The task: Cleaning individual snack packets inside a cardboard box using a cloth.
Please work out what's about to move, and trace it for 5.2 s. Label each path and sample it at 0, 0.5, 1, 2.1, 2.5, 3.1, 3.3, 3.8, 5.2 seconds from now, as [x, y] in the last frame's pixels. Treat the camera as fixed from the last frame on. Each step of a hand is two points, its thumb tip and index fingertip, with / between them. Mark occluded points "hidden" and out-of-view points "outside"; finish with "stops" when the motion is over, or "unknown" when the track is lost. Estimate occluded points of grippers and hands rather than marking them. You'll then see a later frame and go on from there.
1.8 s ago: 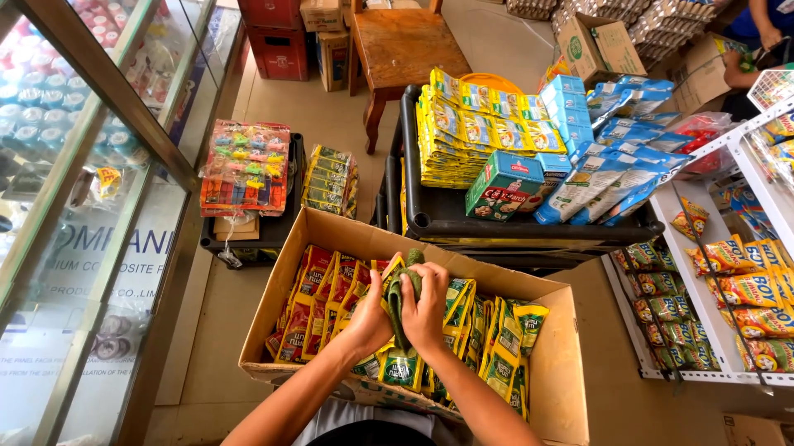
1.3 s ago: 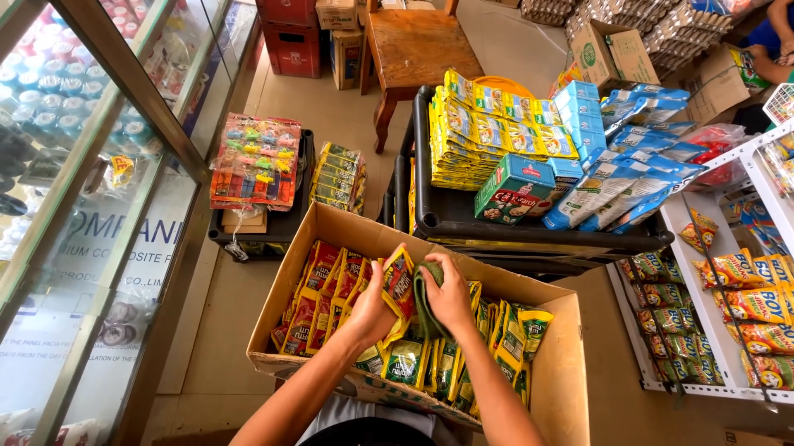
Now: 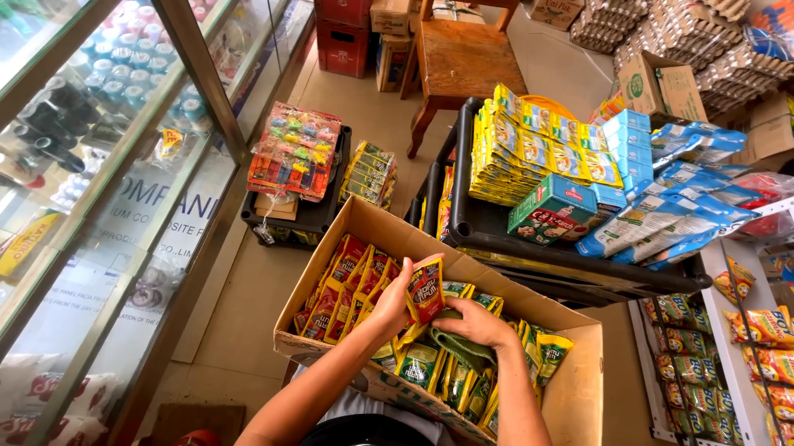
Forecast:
green cloth: [459, 341] [484, 331] [471, 326] [478, 325] [477, 314] [440, 299] [434, 303] [432, 303] [440, 298]
red and yellow packet: [426, 290] [457, 293] [448, 284] [449, 299] [444, 296] [432, 316] hidden hidden [433, 320]
left hand: [411, 255]/[440, 255] [417, 262]/[416, 247] [445, 294]/[449, 276] [447, 314]/[459, 275] [442, 302]/[450, 274] [432, 316]/[442, 307] [429, 325]/[429, 324] [423, 326]/[430, 326] [436, 322]/[444, 315]
right hand: [433, 324]/[427, 310] [476, 311]/[467, 295] [463, 305]/[453, 284] [467, 297]/[462, 294] [464, 288]/[463, 277] [454, 277]/[448, 281] [439, 283]/[440, 290] [439, 278]/[439, 290] [455, 273]/[447, 283]

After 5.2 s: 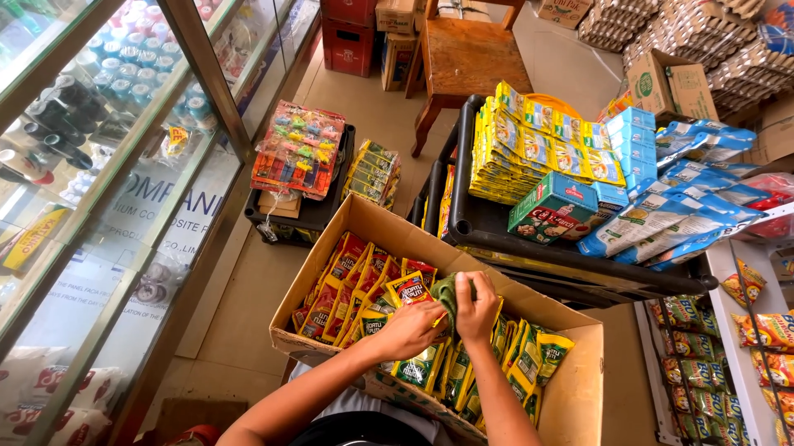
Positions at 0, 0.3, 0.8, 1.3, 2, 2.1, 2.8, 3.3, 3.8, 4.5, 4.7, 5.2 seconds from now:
green cloth: [447, 297] [469, 298] [427, 291] [437, 294] [428, 298] [428, 302] [436, 291] [424, 299] [430, 294] [445, 286] [428, 298] [431, 298]
red and yellow packet: [439, 320] [444, 302] [419, 270] [423, 296] [423, 304] [424, 305] [424, 312] hidden hidden [427, 314] hidden hidden
left hand: [443, 321]/[450, 315] [443, 287]/[457, 280] [419, 256]/[436, 247] [424, 249]/[439, 267] [419, 256]/[436, 275] [423, 254]/[438, 277] [422, 279]/[448, 285] [414, 272]/[441, 270] [420, 277]/[449, 286] [427, 266]/[434, 281] [420, 259]/[428, 281] [424, 261]/[436, 280]
right hand: [462, 272]/[453, 282] [494, 270]/[472, 280] [427, 273]/[429, 266] [441, 271]/[442, 264] [422, 288]/[424, 278] [428, 279]/[428, 271] [435, 277]/[442, 265] [420, 279]/[421, 271] [428, 282]/[432, 269] [448, 270]/[447, 260] [428, 284]/[427, 272] [431, 280]/[434, 270]

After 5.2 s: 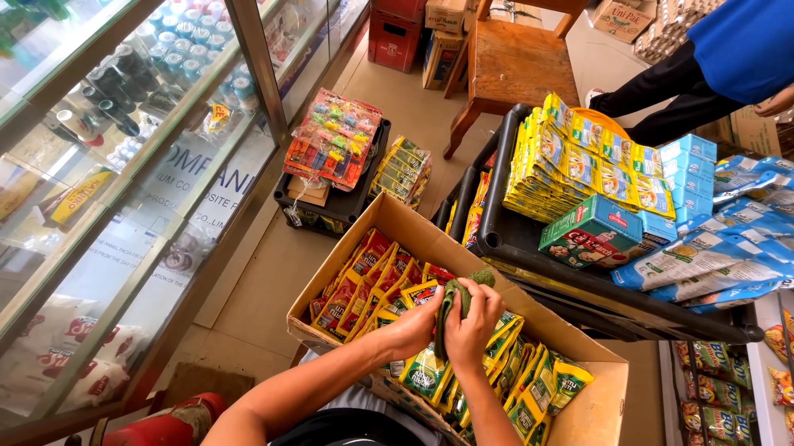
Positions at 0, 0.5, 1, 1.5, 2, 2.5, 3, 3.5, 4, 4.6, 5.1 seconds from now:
green cloth: [452, 307] [457, 303] [465, 314] [485, 326] [464, 316] [426, 284] [432, 283] [432, 299] [429, 292] [429, 292] [438, 293]
red and yellow packet: hidden hidden [447, 313] [457, 320] [435, 340] [417, 309] [421, 315] [419, 323] [418, 318] [419, 321] [423, 316]
left hand: [452, 271]/[459, 290] [452, 286]/[453, 280] [446, 282]/[472, 281] [457, 290]/[468, 274] [443, 340]/[446, 296] [417, 268]/[452, 285] [417, 268]/[453, 284] [415, 271]/[440, 276] [415, 267]/[448, 292] [421, 272]/[451, 299] [428, 278]/[450, 295]
right hand: [454, 289]/[458, 279] [473, 292]/[468, 283] [464, 292]/[462, 288] [466, 318]/[466, 306] [455, 330]/[451, 311] [428, 292]/[434, 273] [429, 300]/[432, 290] [423, 305]/[428, 298] [425, 307]/[429, 291] [422, 303]/[429, 290] [435, 298]/[440, 291]

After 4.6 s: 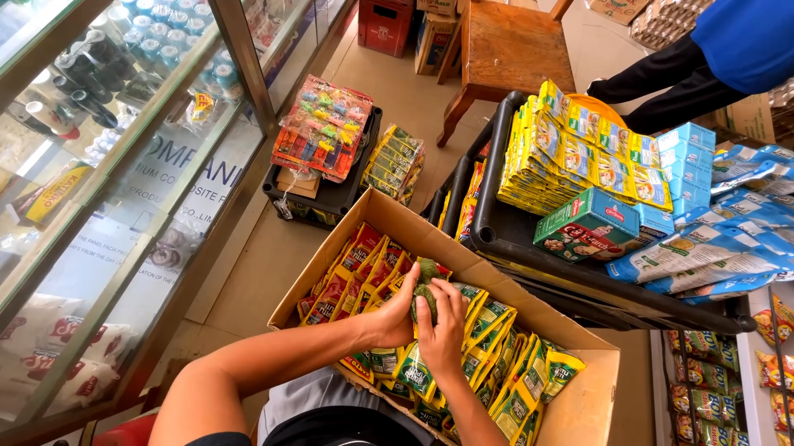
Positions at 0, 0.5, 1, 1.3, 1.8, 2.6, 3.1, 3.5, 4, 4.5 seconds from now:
green cloth: [426, 287] [435, 288] [435, 290] [432, 293] [427, 296] [442, 296] [430, 294] [447, 301] [447, 304] [435, 302]
red and yellow packet: [416, 317] [420, 312] [419, 308] [416, 300] [410, 299] [419, 294] [410, 296] [426, 297] [430, 302] [423, 312]
left hand: [417, 267]/[448, 294] [425, 273]/[447, 290] [420, 267]/[446, 272] [411, 258]/[431, 267] [407, 262]/[432, 272] [409, 257]/[428, 261] [407, 264]/[428, 271] [414, 257]/[435, 263] [418, 260]/[435, 268] [421, 265]/[447, 281]
right hand: [419, 299]/[426, 285] [432, 294]/[436, 285] [432, 294]/[437, 284] [424, 304]/[425, 287] [413, 316]/[415, 299] [431, 311]/[430, 293] [418, 313]/[418, 298] [442, 288]/[444, 285] [447, 282]/[448, 279] [427, 292]/[431, 287]

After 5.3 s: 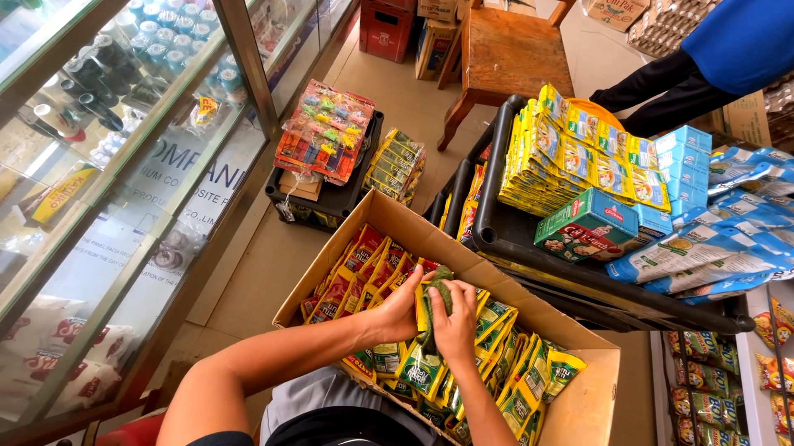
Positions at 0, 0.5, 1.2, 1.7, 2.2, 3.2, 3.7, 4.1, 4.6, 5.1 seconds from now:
green cloth: [437, 302] [435, 299] [438, 301] [472, 315] [493, 327] [478, 336] [487, 328] [522, 350] [503, 334] [507, 311]
red and yellow packet: [423, 307] [422, 317] [423, 315] [433, 292] [436, 292] [425, 300] [434, 297] [482, 323] [451, 336] [454, 303]
left hand: [418, 265]/[446, 273] [429, 274]/[451, 303] [425, 262]/[436, 272] [415, 251]/[439, 258] [421, 247]/[447, 253] [413, 243]/[433, 247] [413, 251]/[434, 255] [464, 315]/[466, 264] [458, 331]/[441, 333] [457, 295]/[447, 293]
right hand: [432, 289]/[439, 282] [425, 298]/[435, 287] [433, 291]/[435, 288] [458, 285]/[462, 268] [479, 333]/[467, 284] [473, 345]/[457, 305] [482, 327]/[460, 297] [529, 334]/[511, 323] [496, 335]/[483, 330] [518, 290]/[514, 266]

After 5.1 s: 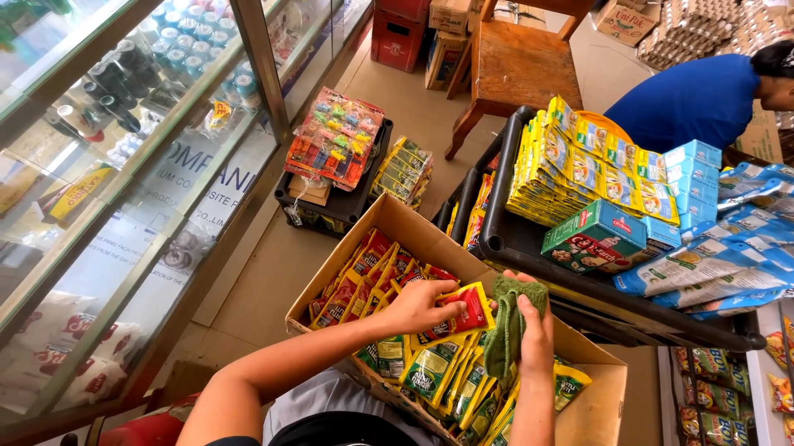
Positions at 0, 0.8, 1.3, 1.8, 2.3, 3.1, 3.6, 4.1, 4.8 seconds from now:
green cloth: [510, 322] [489, 307] [482, 326] [477, 327] [484, 338] [474, 332] [469, 332] [472, 330] [472, 325]
red and yellow packet: [457, 313] [458, 302] [456, 308] [454, 313] [458, 309] [450, 313] [443, 315] [439, 315] [437, 312]
left hand: [460, 306]/[450, 303] [467, 300]/[472, 292] [464, 298]/[466, 296] [458, 304]/[470, 296] [461, 293]/[459, 285] [467, 302]/[464, 297] [463, 301]/[458, 300] [463, 305]/[460, 303] [452, 298]/[459, 295]
right hand: [521, 301]/[517, 277] [487, 298]/[488, 273] [477, 309]/[474, 296] [476, 314]/[470, 283] [476, 324]/[474, 310] [471, 319]/[472, 304] [464, 316]/[467, 297] [463, 317]/[475, 296] [466, 308]/[474, 293]

